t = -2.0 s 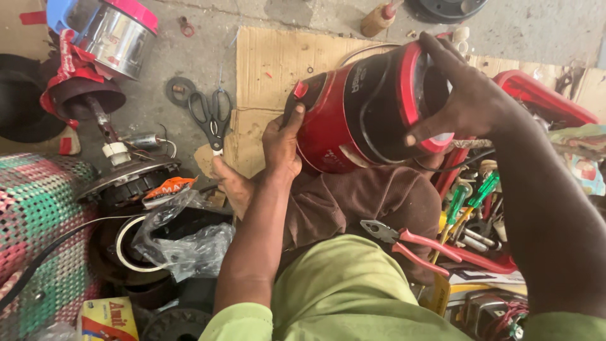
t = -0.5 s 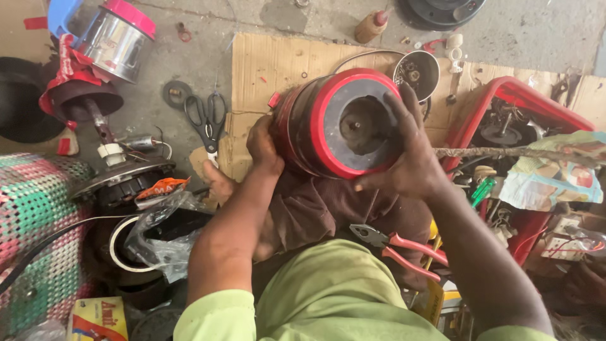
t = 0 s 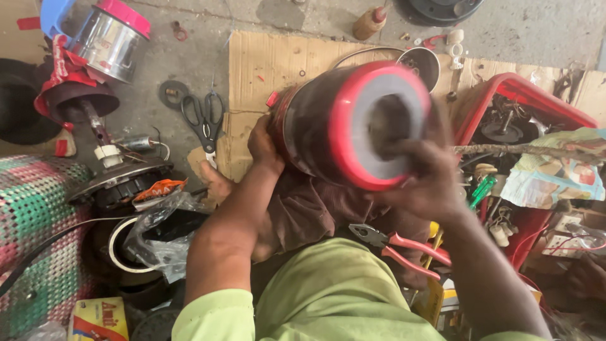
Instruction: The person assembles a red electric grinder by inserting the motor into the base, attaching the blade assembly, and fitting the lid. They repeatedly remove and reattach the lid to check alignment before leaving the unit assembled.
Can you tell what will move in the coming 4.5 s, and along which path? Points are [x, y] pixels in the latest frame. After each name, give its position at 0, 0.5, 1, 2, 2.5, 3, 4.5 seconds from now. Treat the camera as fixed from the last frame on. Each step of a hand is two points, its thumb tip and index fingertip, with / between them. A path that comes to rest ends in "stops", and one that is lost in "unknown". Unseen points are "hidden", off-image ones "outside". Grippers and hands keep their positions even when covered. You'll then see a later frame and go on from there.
red grinder base with motor: [282, 128] [324, 127] [323, 127] [283, 115] [280, 121] [284, 125] [307, 129]
black grinder top cover with red rim: [365, 126] [547, 172] [602, 170] [348, 133] [340, 127] [347, 127] [382, 116]
left hand: [267, 114]/[276, 110] [260, 115]/[275, 107] [262, 116]/[273, 108] [262, 116]/[275, 109] [265, 114]/[279, 107] [265, 112]/[278, 106] [298, 104]/[303, 100]
right hand: [374, 197]/[387, 153] [521, 212]/[562, 193] [574, 223]/outside [340, 192]/[362, 155] [339, 187]/[360, 148] [339, 183]/[361, 146] [382, 152]/[424, 41]

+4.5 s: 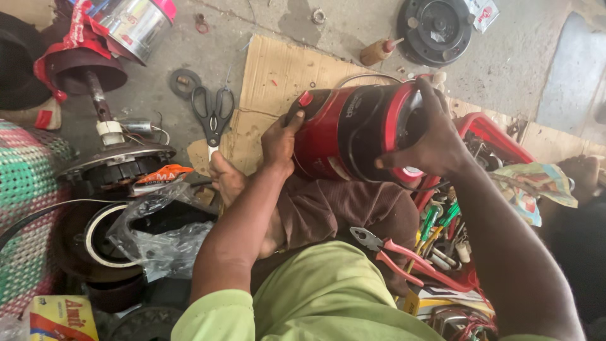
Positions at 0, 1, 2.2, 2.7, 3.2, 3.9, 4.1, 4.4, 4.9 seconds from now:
red grinder base with motor: [317, 134] [314, 135] [297, 135] [295, 136] [331, 134] stops
black grinder top cover with red rim: [383, 133] [372, 125] [355, 127] [351, 139] [486, 198] [476, 211] [476, 211] [477, 215] [455, 214]
flat dark rubber washer: [185, 82] [185, 82] [185, 82] [185, 82] [185, 82] [125, 88] [250, 121] [317, 121] [328, 149]
left hand: [300, 113]/[303, 112] [288, 115]/[293, 115] [276, 109]/[286, 112] [271, 120]/[276, 131] [210, 101]/[200, 104] [149, 90]/[118, 75] [264, 140]/[265, 119] [329, 162]/[329, 116] [325, 147]/[334, 135]
right hand: [381, 164]/[425, 75] [362, 161]/[405, 69] [375, 133]/[391, 105] [378, 145]/[395, 103] [487, 203]/[517, 175] [487, 236]/[514, 207] [479, 233]/[502, 205] [484, 239]/[516, 212] [467, 239]/[489, 214]

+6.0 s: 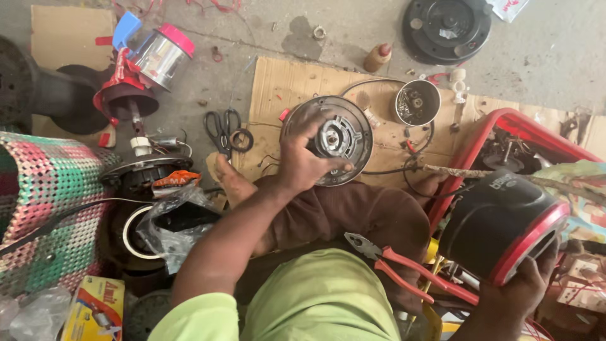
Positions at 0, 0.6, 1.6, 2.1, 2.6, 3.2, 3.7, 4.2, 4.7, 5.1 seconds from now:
red grinder base with motor: [331, 139] [331, 139] [291, 144] [290, 137] [299, 138] [306, 140] [312, 137] [325, 132] [358, 126] [358, 126]
black grinder top cover with red rim: [504, 229] [503, 224] [340, 140] [340, 134] [342, 133] [342, 133] [378, 111] [403, 108] [443, 93] [444, 97]
left hand: [349, 164]/[331, 112] [341, 161]/[328, 122] [278, 143]/[280, 134] [321, 145]/[306, 110] [280, 132]/[296, 137] [291, 130]/[306, 140] [313, 135]/[310, 129] [338, 141]/[320, 125] [351, 140]/[344, 131] [353, 147]/[344, 134]
right hand: [510, 259]/[551, 225] [510, 256]/[552, 225] [365, 143]/[375, 101] [368, 141]/[378, 97] [313, 179]/[341, 83] [323, 176]/[347, 74] [396, 139]/[406, 48] [438, 131]/[445, 87] [479, 121]/[433, 49] [469, 128]/[435, 55]

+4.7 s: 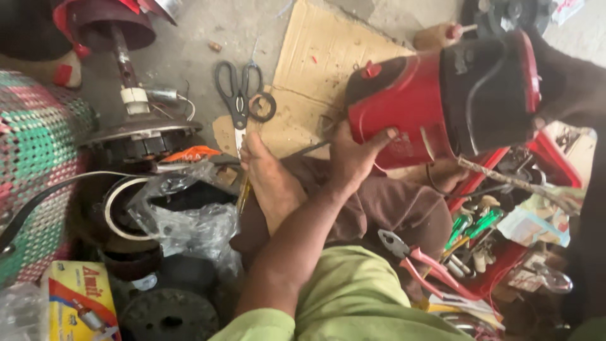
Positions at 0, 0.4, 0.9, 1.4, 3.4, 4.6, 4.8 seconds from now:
red grinder base with motor: [398, 112] [399, 112] [389, 116] [353, 114] [313, 128] [301, 149] [303, 146]
black grinder top cover with red rim: [490, 93] [490, 97] [476, 105] [438, 109] [375, 109] [338, 117] [338, 112]
left hand: [394, 129]/[381, 114] [396, 137]/[381, 117] [385, 137]/[374, 119] [371, 127]/[345, 103] [301, 95]/[307, 94] [266, 113]/[283, 109] [268, 113]/[283, 112]
right hand: [520, 131]/[493, 40] [508, 136]/[491, 47] [496, 145]/[504, 46] [454, 146]/[488, 46] [446, 119]/[430, 114] [374, 140]/[366, 136] [373, 137]/[362, 132]

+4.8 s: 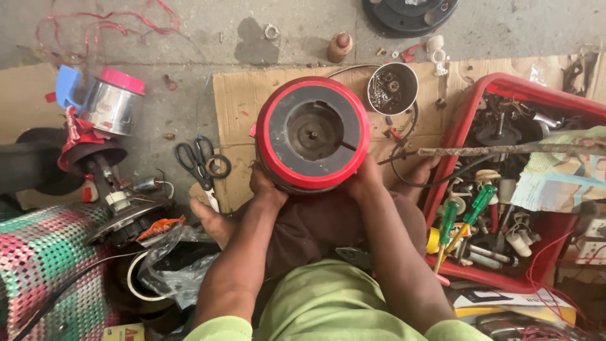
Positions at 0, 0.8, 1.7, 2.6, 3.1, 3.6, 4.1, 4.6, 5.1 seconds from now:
red grinder base with motor: [294, 175] [308, 177] [325, 155] [316, 149] [314, 148] [325, 148] [325, 148] [318, 145] [318, 147]
black grinder top cover with red rim: [313, 134] [297, 126] [272, 122] [268, 118] [268, 119] [297, 138] [299, 142] [289, 130] [299, 136]
left hand: [252, 159]/[269, 152] [258, 156]/[273, 150] [230, 144]/[241, 145] [297, 91]/[225, 49] [298, 86]/[225, 45] [348, 118]/[268, 76] [351, 162]/[268, 80] [323, 165]/[243, 46] [279, 196]/[300, 69]
right hand: [355, 145]/[345, 144] [351, 132]/[318, 137] [355, 133]/[325, 131] [334, 139]/[311, 140] [333, 129]/[309, 130] [347, 124]/[321, 112] [344, 125]/[322, 113] [341, 128]/[317, 117] [341, 129]/[318, 118]

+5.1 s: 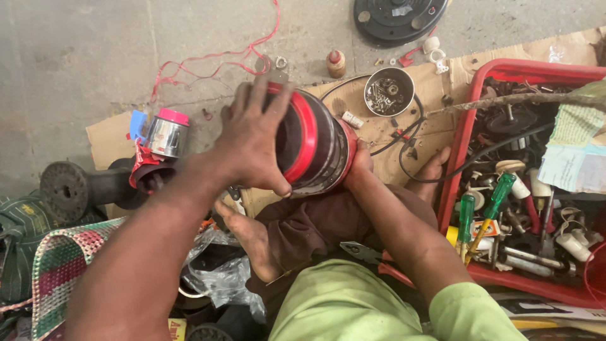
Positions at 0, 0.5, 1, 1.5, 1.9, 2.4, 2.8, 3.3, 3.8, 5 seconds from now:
red grinder base with motor: [341, 159] [348, 159] [349, 157] [353, 150] [352, 153] [351, 158] [351, 158] [349, 156] [349, 155] [324, 153]
black grinder top cover with red rim: [294, 137] [296, 145] [298, 145] [304, 150] [297, 148] [299, 149] [300, 148] [302, 148] [303, 149] [269, 132]
left hand: [282, 192]/[287, 81] [298, 198]/[331, 118] [284, 155]/[260, 140] [281, 158]/[265, 136] [275, 156]/[259, 136] [278, 158]/[265, 145] [286, 156]/[254, 132] [317, 203]/[294, 104] [317, 196]/[268, 110] [280, 144]/[236, 107]
right hand: [361, 139]/[339, 132] [361, 141]/[337, 131] [363, 141]/[341, 135] [363, 140]/[343, 132] [364, 140]/[343, 135] [363, 142]/[343, 137] [363, 142]/[344, 138] [364, 142]/[343, 136] [362, 142]/[342, 137] [349, 140]/[332, 146]

